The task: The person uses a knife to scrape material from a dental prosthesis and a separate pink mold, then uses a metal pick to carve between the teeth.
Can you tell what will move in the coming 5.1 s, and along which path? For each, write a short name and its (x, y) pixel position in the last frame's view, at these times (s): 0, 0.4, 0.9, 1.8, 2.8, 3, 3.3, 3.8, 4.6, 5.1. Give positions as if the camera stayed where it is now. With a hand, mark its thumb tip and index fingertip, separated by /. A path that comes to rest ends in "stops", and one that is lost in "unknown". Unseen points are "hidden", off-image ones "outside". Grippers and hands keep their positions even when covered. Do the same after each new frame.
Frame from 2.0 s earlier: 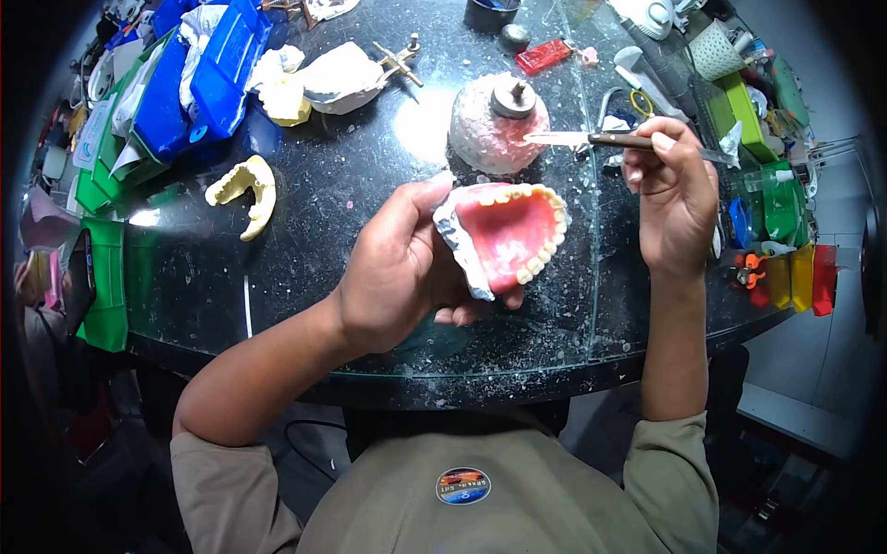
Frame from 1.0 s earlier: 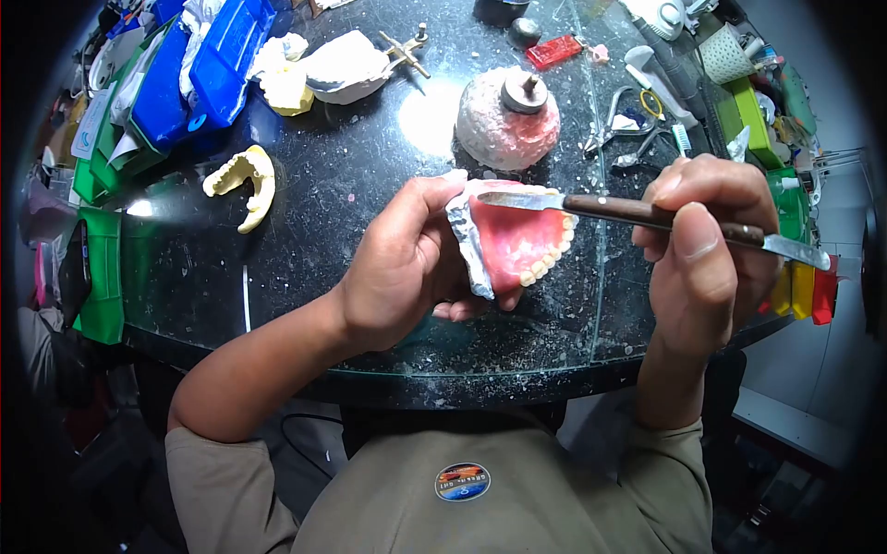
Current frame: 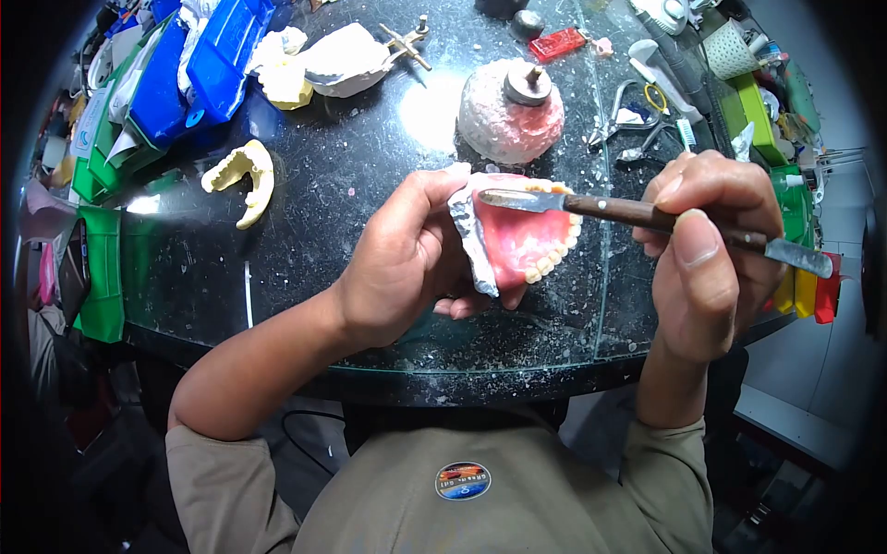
pink wax denture on plaster cast: (513, 233) (512, 233) (514, 233) (499, 204) (433, 59) (437, 66) (447, 81) (445, 82) (443, 101) (392, 84)
wooden-handled wax knife: (646, 217) (641, 223) (648, 212) (703, 122) (668, 113) (662, 112) (651, 110) hidden hidden (649, 109)
left hand: (447, 165)/(536, 211) (446, 168)/(539, 208) (447, 165)/(539, 221) (435, 185)/(492, 171) (432, 118)/(405, 24) (426, 109)/(406, 34) (443, 132)/(419, 35) (423, 147)/(421, 24) (427, 169)/(442, 21) (334, 79)/(401, 48)
right hand: (696, 232)/(678, 186) (684, 241)/(671, 188) (691, 225)/(679, 182) (743, 149)/(729, 120) unknown

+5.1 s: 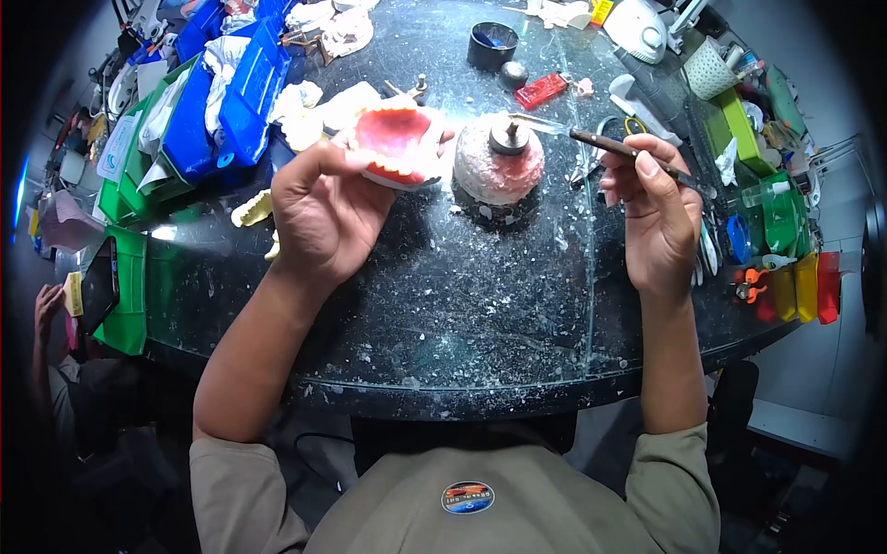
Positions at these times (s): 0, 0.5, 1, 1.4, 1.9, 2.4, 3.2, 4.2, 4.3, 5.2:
pink wax denture on plaster cast: (396, 143) (415, 184) (410, 182) (404, 156) (397, 119) (414, 120) (441, 205) stops
wooden-handled wax knife: (613, 145) (613, 146) (606, 165) (603, 165) (600, 163) (613, 151) (632, 142) hidden hidden (579, 212)
left hand: (351, 140)/(403, 109) (407, 136)/(441, 131) (405, 131)/(430, 125) (343, 115)/(429, 118) (332, 110)/(402, 92) (343, 99)/(416, 88) (442, 272)/(423, 140) (447, 261)/(423, 157) (446, 263)/(423, 159) (437, 252)/(420, 158)
right hand: (650, 163)/(631, 143) (650, 162)/(631, 143) (641, 160)/(621, 154) (633, 159)/(614, 152) (630, 155)/(612, 151) (646, 150)/(625, 143) (666, 149)/(649, 134) unknown

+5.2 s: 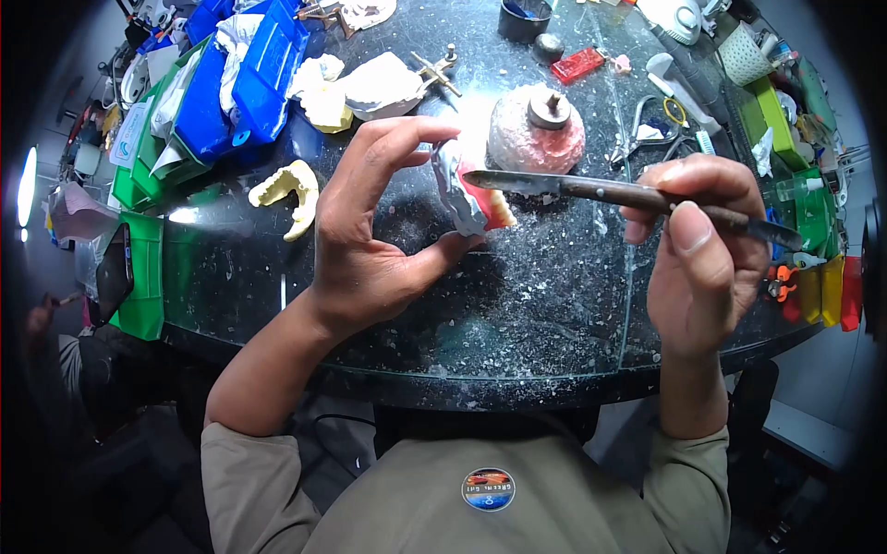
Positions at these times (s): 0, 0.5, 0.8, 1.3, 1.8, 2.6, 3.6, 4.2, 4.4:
wooden-handled wax knife: (633, 197) (632, 216) (627, 226) (626, 229) (638, 220) (641, 142) (681, 120) stops
left hand: (471, 233)/(454, 129) (469, 229)/(456, 130) (468, 229)/(457, 133) (468, 233)/(453, 127) (471, 243)/(463, 125) (459, 239)/(441, 106) (452, 243)/(443, 117) (452, 244)/(448, 118) (453, 246)/(453, 123)
right hand: (691, 218)/(669, 174) (679, 252)/(680, 189) (667, 273)/(676, 207) (665, 285)/(679, 213) (675, 272)/(686, 200) (676, 137)/(658, 132) (717, 133)/(702, 111) unknown

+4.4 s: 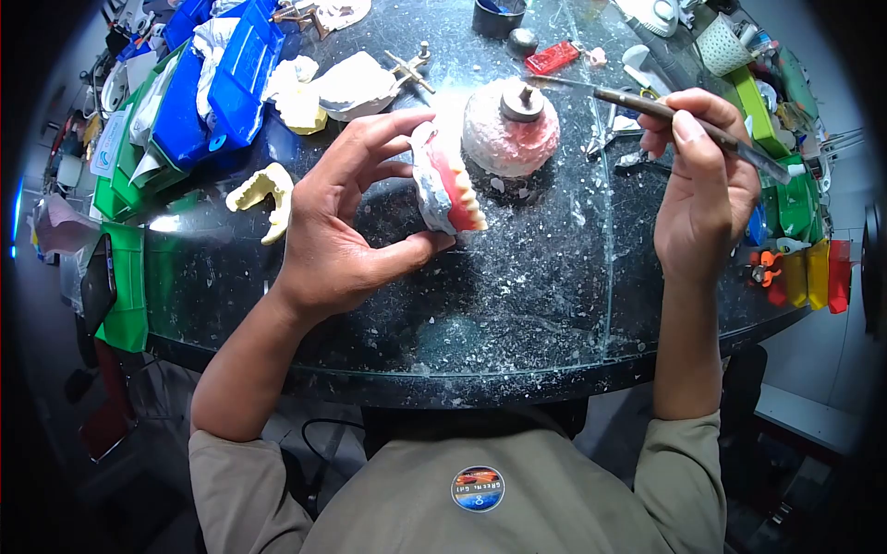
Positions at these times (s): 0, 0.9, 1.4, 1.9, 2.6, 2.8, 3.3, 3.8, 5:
wooden-handled wax knife: (656, 109) (610, 220) (636, 132) (623, 132) (659, 112) (658, 111) (657, 110) (615, 227) (609, 236)
right hand: (687, 125)/(675, 101) (626, 247)/(638, 196) (676, 125)/(657, 119) (658, 122)/(640, 121) (688, 124)/(681, 102) (687, 123)/(682, 101) (686, 125)/(680, 101) (629, 255)/(650, 207) (624, 263)/(648, 218)

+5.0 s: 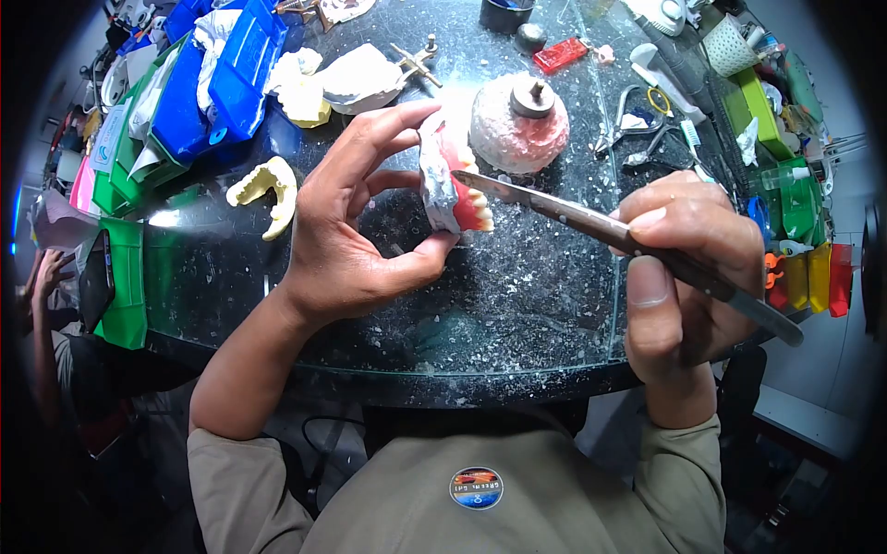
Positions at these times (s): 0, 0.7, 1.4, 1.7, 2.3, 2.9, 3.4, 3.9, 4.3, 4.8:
wooden-handled wax knife: (625, 238) (624, 245) (629, 129) (630, 131) (669, 110) (669, 110) (670, 114) (631, 207) (626, 213) (627, 214)
left hand: (432, 237)/(430, 110) (433, 237)/(426, 106) (440, 227)/(418, 103) (441, 229)/(418, 105) (451, 237)/(424, 111) (446, 234)/(422, 109) stops
right hand: (639, 266)/(664, 220) (643, 276)/(668, 223) (664, 123)/(646, 119) (664, 121)/(647, 120) (703, 121)/(692, 98) (701, 126)/(693, 102) (700, 130)/(693, 105) (649, 233)/(658, 184) (639, 237)/(651, 191) (639, 237)/(651, 192)

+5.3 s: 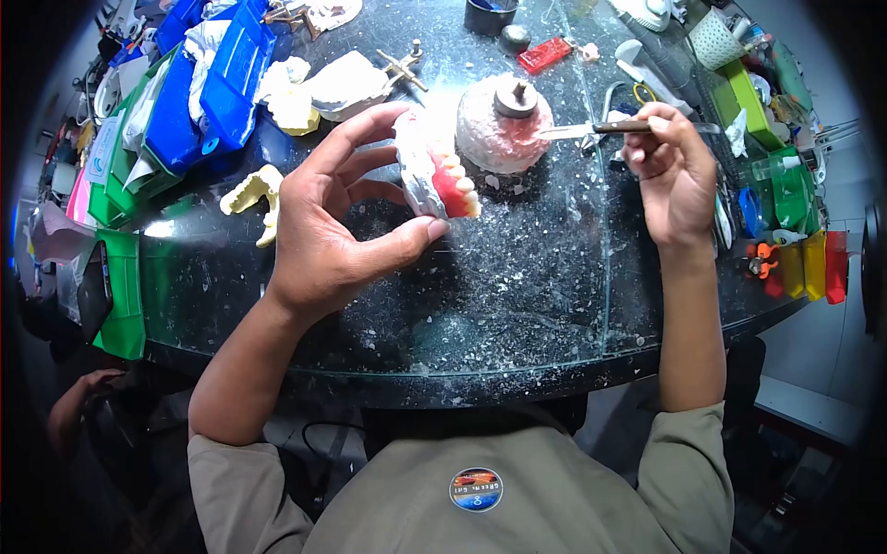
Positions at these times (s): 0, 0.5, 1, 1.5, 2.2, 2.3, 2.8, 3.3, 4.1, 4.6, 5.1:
wooden-handled wax knife: (625, 126) (614, 125) (633, 111) (653, 103) (653, 105) (653, 105) (610, 215) (631, 161) (647, 113) (613, 126) (611, 129)
right hand: (664, 117)/(645, 113) (648, 113)/(631, 114) (670, 109)/(649, 101) (681, 116)/(676, 93) (680, 118)/(676, 95) (679, 118)/(676, 95) (613, 238)/(632, 192) unknown

